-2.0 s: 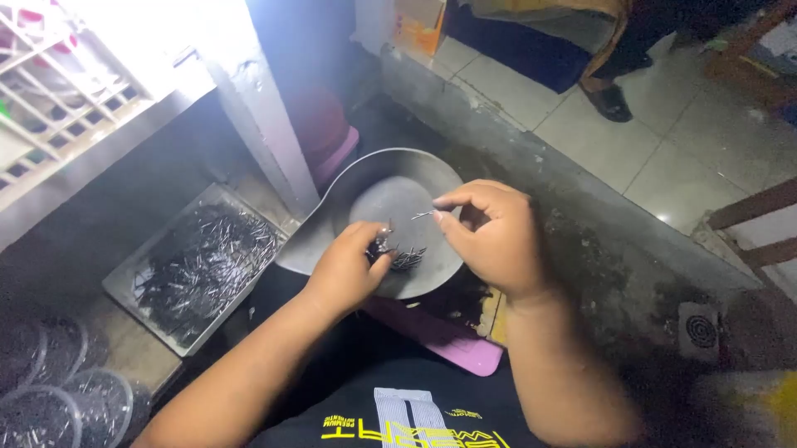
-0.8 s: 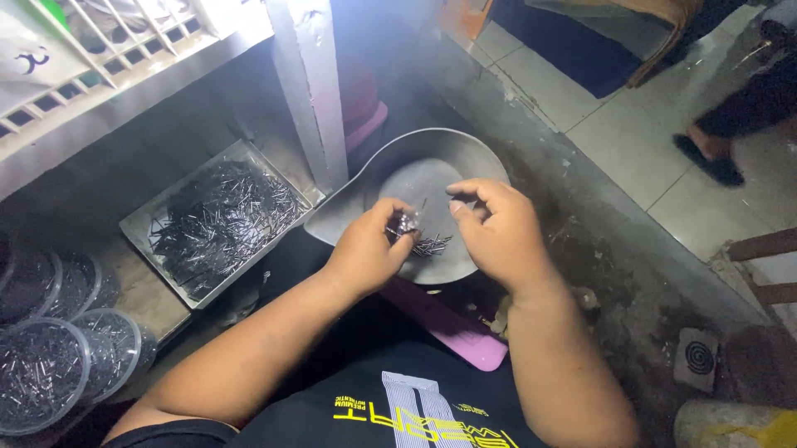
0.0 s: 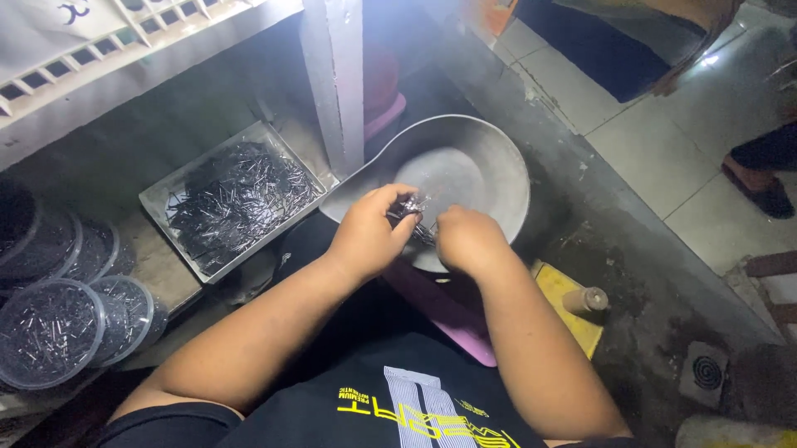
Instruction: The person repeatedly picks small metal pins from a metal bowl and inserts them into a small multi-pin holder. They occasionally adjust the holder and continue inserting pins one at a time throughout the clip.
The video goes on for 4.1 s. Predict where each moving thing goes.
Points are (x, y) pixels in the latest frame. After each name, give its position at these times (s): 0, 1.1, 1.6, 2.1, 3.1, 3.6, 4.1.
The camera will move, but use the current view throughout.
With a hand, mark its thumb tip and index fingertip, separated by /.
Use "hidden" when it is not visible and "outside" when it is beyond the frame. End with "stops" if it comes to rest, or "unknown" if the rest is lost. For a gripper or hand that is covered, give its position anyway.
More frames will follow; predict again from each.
small clear pin holder: (408, 207) (421, 214) (418, 212) (424, 213) (415, 207) (421, 207) (415, 205)
right hand: (445, 238)/(448, 238) (486, 211)/(490, 206) (491, 207)/(488, 208) (474, 194)/(472, 188) (439, 240)/(445, 236) (446, 229)/(446, 233) (471, 197)/(462, 186)

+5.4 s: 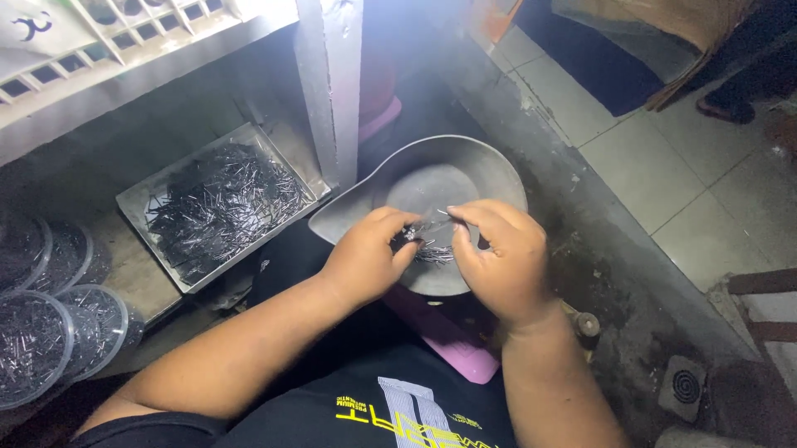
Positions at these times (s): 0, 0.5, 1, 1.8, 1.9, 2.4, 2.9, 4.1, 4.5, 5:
pinch of metal pins: hidden hidden hidden hidden hidden hidden hidden (458, 216) (449, 222) (442, 215)
right hand: (460, 219)/(446, 211) (460, 213)/(454, 200) (472, 210)/(470, 187) (432, 234)/(430, 224) (441, 232)/(434, 218) (430, 259)/(429, 249) (444, 258)/(443, 262) (469, 222)/(463, 205) (459, 222)/(447, 211) (447, 216)/(440, 201)

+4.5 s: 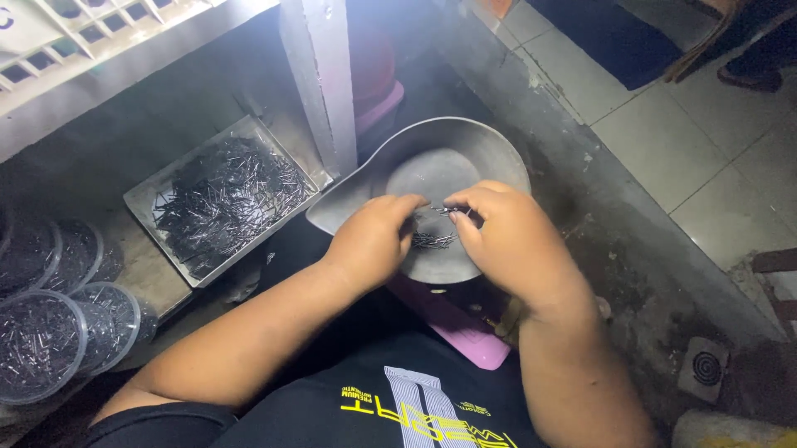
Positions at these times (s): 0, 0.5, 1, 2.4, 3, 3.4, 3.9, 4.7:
small clear pin holder: (416, 217) (420, 217) (417, 216) (434, 217) (436, 220) stops
left hand: (406, 234)/(421, 204) (410, 234)/(421, 201) (418, 229)/(424, 202) (426, 231)/(432, 205) (426, 228)/(422, 213) (430, 236)/(429, 218) (429, 235)/(427, 213) (424, 229)/(433, 206)
right hand: (458, 208)/(446, 197) (445, 203)/(438, 187) (459, 214)/(442, 195) (443, 230)/(437, 208) (425, 242)/(442, 201) (428, 240)/(451, 206) (424, 234)/(425, 237) (424, 242)/(434, 222)

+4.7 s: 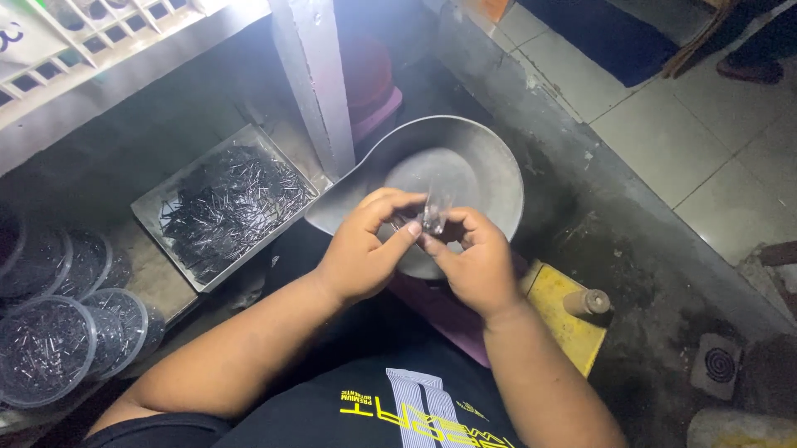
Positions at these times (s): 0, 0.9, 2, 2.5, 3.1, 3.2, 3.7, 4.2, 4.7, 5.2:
small clear pin holder: (433, 215) (429, 219) (426, 218) (427, 218) (431, 221) (427, 217) (438, 220) (437, 219) (418, 218) (379, 220)
left hand: (418, 225)/(426, 202) (422, 231)/(414, 219) (423, 232)/(415, 220) (424, 231)/(416, 218) (423, 230)/(416, 222) (422, 229)/(412, 224) (419, 233)/(429, 209) (418, 233)/(418, 213) (408, 235)/(411, 215) (391, 231)/(386, 210)
right hand: (420, 238)/(429, 219) (425, 242)/(432, 207) (422, 239)/(443, 212) (423, 241)/(445, 215) (420, 238)/(446, 206) (422, 234)/(443, 205) (425, 238)/(444, 221) (444, 231)/(448, 210) (425, 238)/(437, 202) (445, 222)/(449, 197)

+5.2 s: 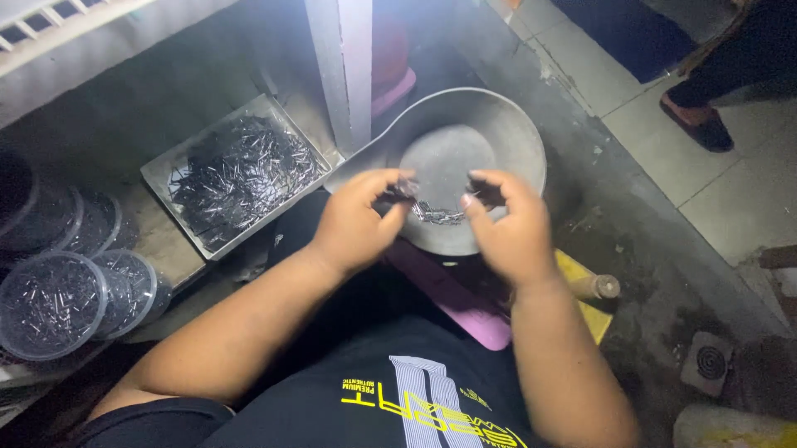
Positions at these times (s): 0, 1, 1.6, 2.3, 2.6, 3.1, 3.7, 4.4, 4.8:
small clear pin holder: (401, 192) (407, 190) (411, 188) (424, 185) (430, 186) (435, 185) (434, 182) (434, 180) (431, 173)
pinch of metal pins: hidden hidden hidden (489, 168) (491, 157) (478, 159) (469, 158) (469, 161) hidden
left hand: (412, 203)/(408, 182) (401, 196)/(409, 173) (410, 190)/(411, 171) (414, 197)/(422, 177) (422, 198)/(426, 179) (427, 199)/(430, 180) (428, 194)/(429, 181) (430, 191)/(431, 179) (440, 181)/(439, 173)
right hand: (466, 197)/(472, 172) (416, 217)/(429, 210) (425, 223)/(439, 223) (491, 172)/(484, 167) (490, 155)/(481, 160) (479, 158)/(474, 157) (467, 160)/(465, 151) (468, 156)/(466, 147) (468, 157)/(467, 142)

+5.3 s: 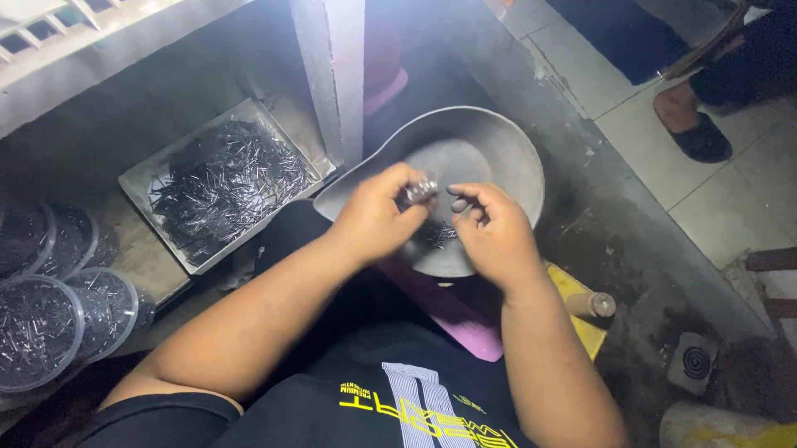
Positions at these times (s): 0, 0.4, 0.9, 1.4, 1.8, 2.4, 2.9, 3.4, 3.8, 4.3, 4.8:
small clear pin holder: (418, 192) (415, 191) (416, 196) (421, 196) (422, 195) (421, 196) (422, 195) (422, 193) (425, 197) (427, 195) (435, 199)
pinch of metal pins: hidden hidden hidden hidden hidden (487, 187) (469, 182) (478, 184) (471, 185) (478, 179) hidden
left hand: (427, 205)/(425, 186) (403, 204)/(409, 179) (407, 210)/(412, 186) (414, 208)/(419, 186) (414, 207)/(420, 185) (415, 209)/(419, 190) (415, 208)/(419, 187) (415, 207)/(417, 187) (417, 210)/(421, 188) (419, 209)/(422, 188) (438, 212)/(442, 194)
right hand: (459, 216)/(449, 190) (434, 240)/(446, 223) (448, 227)/(447, 229) (453, 219)/(453, 232) (455, 221)/(455, 225) (494, 189)/(490, 172) (479, 192)/(474, 173) (485, 192)/(477, 176) (474, 187)/(463, 167) (479, 175)/(476, 158) (474, 172)/(476, 161)

